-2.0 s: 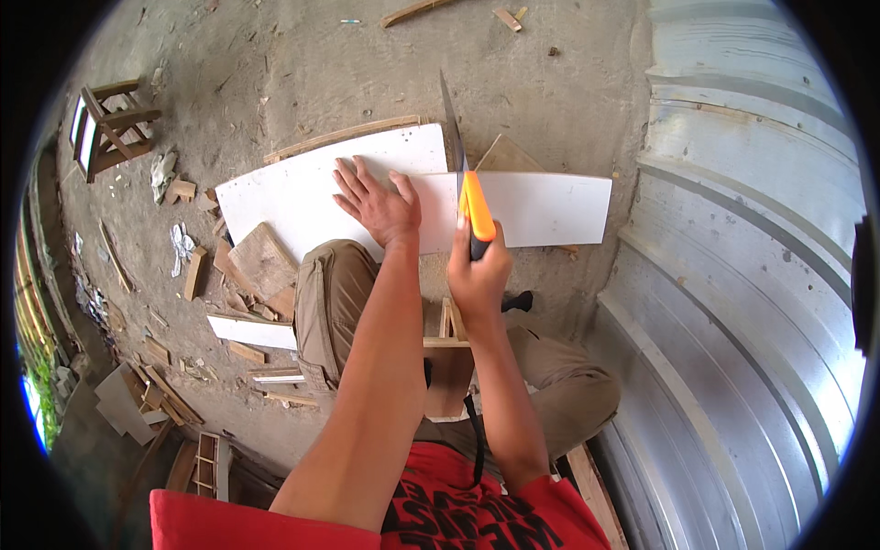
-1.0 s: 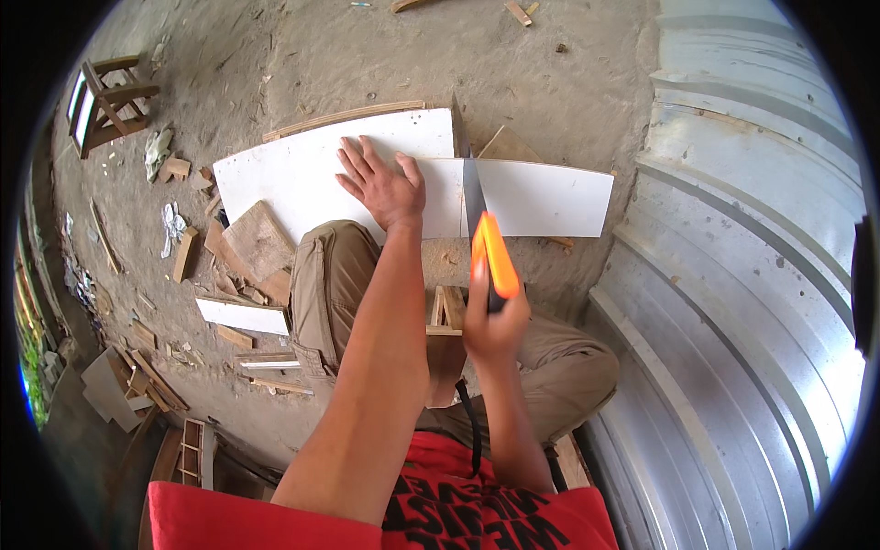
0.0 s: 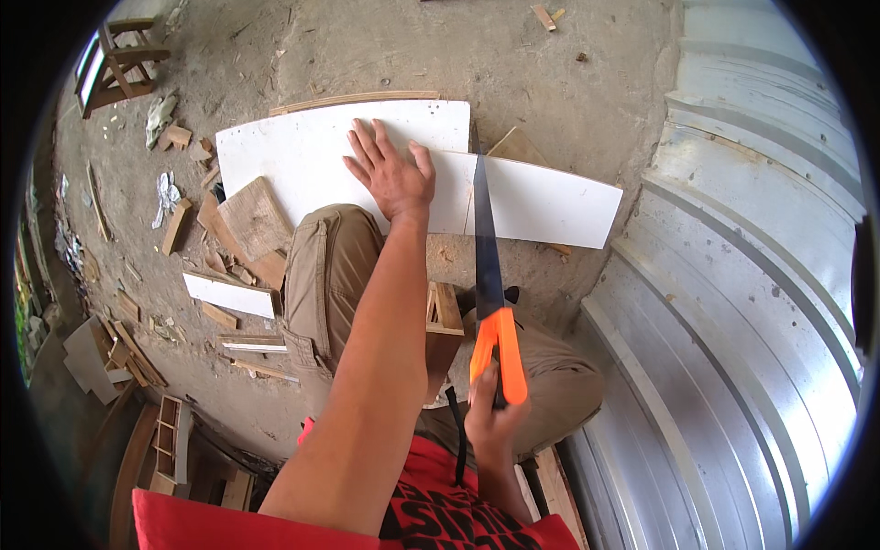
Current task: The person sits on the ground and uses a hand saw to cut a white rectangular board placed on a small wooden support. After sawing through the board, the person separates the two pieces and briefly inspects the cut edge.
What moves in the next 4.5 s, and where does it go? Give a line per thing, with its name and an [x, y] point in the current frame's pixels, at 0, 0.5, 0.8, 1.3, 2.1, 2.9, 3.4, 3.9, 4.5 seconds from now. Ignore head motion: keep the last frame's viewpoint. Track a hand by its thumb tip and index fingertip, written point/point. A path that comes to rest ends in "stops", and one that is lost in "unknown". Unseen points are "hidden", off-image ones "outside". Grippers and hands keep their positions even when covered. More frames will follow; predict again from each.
hand saw with orange handle: [491, 291] [496, 207] [496, 249] [502, 228] [488, 158] [499, 154] [500, 254] [489, 164] [499, 315]
long white board: [548, 204] [550, 204] [546, 204] [521, 277] [552, 194] [557, 195] [549, 194] [553, 208] [547, 204]
right hand: [487, 374]/[488, 361] [491, 246]/[495, 241] [493, 306]/[497, 295] [497, 262]/[485, 272] [470, 186]/[478, 192] [492, 195]/[497, 201] [498, 323]/[501, 315] [481, 198]/[487, 201] [492, 394]/[497, 386]

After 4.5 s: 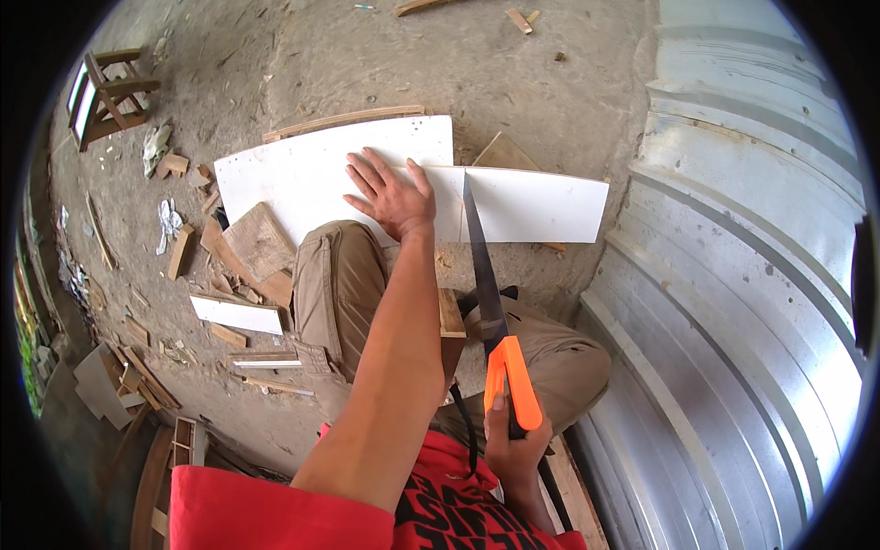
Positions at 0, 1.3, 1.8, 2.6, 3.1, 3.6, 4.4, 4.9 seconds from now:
hand saw with orange handle: [492, 316] [484, 269] [485, 323] [481, 206] [484, 256] [490, 306] [490, 199] [483, 253]
long white board: [533, 206] [536, 204] [533, 206] [540, 207] [533, 209] [532, 209] [535, 247] [536, 194]
left hand: [409, 163]/[363, 150] [408, 166]/[361, 154] [407, 169]/[360, 157] [414, 165]/[366, 151] [405, 166]/[357, 154] [402, 162]/[355, 151] [431, 173]/[382, 149] [402, 157]/[359, 144]
right hand: [491, 390]/[496, 382] [480, 325]/[484, 320] [483, 400]/[488, 390] [477, 257]/[478, 257] [478, 310]/[479, 310] [481, 374]/[483, 367] [476, 242]/[473, 246] [472, 311]/[479, 310]

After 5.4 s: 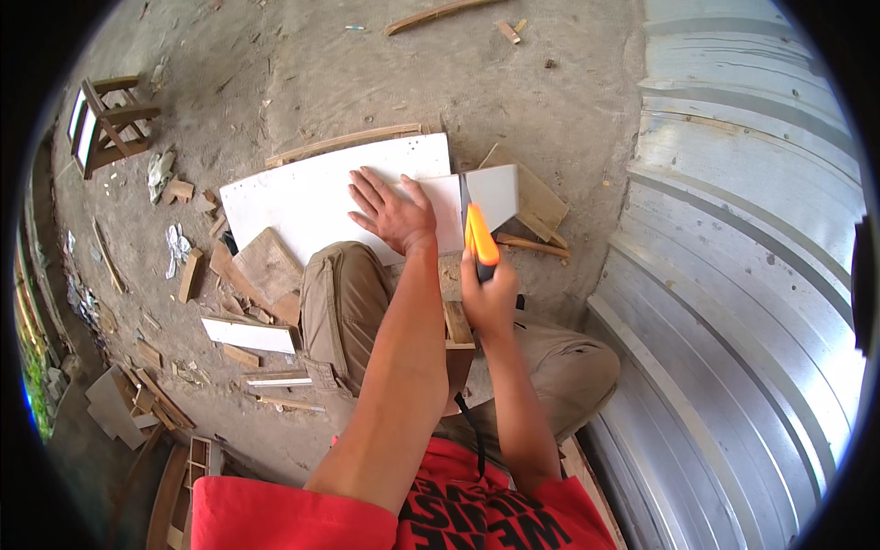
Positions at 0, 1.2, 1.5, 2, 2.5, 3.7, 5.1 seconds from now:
hand saw with orange handle: [473, 217] [556, 173] [543, 177] stops
short white board piece: [429, 213] [416, 204] [415, 204] [416, 210] [413, 265] [434, 197] [379, 259]
square brown wood piece: [268, 264] [268, 264] [268, 264] [268, 264] [268, 264] [268, 264] [304, 284]
left hand: [403, 178]/[360, 169] [392, 167]/[349, 159] [381, 169]/[349, 160] [384, 189]/[377, 174] [402, 258]/[380, 202] [384, 250]/[344, 209] [320, 295]/[307, 275]
right hand: [467, 253]/[471, 255] [520, 214]/[533, 208] [441, 217]/[450, 226] [422, 238]/[434, 217] [419, 281]/[420, 259] [455, 214]/[464, 203] [386, 290]/[395, 251]

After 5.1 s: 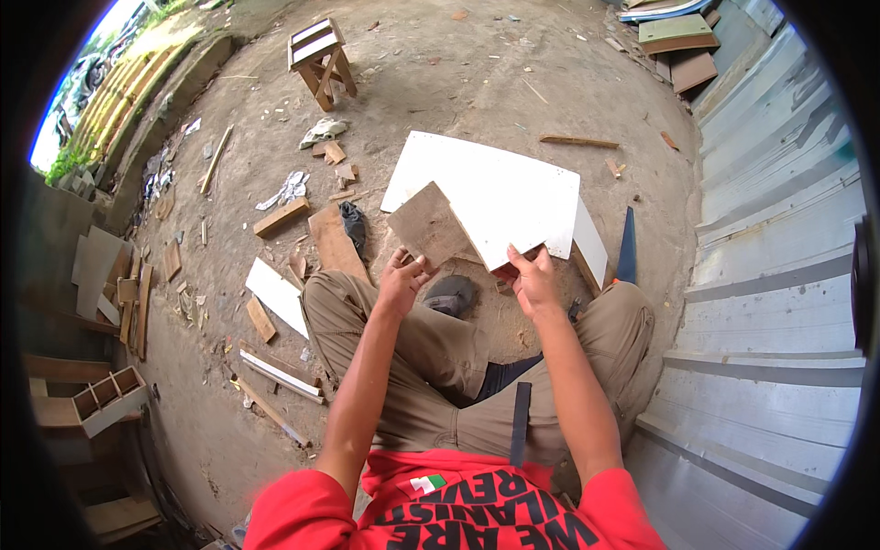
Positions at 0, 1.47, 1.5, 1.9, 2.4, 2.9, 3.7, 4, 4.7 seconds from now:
short white board piece: [512, 224] [474, 284] [470, 280] [454, 276] [470, 300] [479, 306] [485, 340] [484, 326] [498, 268]
square brown wood piece: [428, 225] [446, 286] [442, 283] [424, 278] [451, 302] [456, 307] [462, 340] [465, 323] [467, 276]
left hand: [423, 258]/[417, 242] [480, 352]/[437, 237] [478, 348]/[438, 237] [425, 257]/[454, 254] [462, 290]/[485, 291] [472, 291]/[491, 295] [489, 344]/[496, 293] [490, 368]/[473, 270] [484, 316]/[432, 222]
right hand: [508, 247]/[520, 234] [486, 292]/[475, 252] [486, 291]/[475, 253] [482, 340]/[494, 232] [464, 364]/[477, 250] [468, 379]/[483, 253] [467, 405]/[482, 324] [466, 407]/[484, 338] [494, 280]/[486, 262]

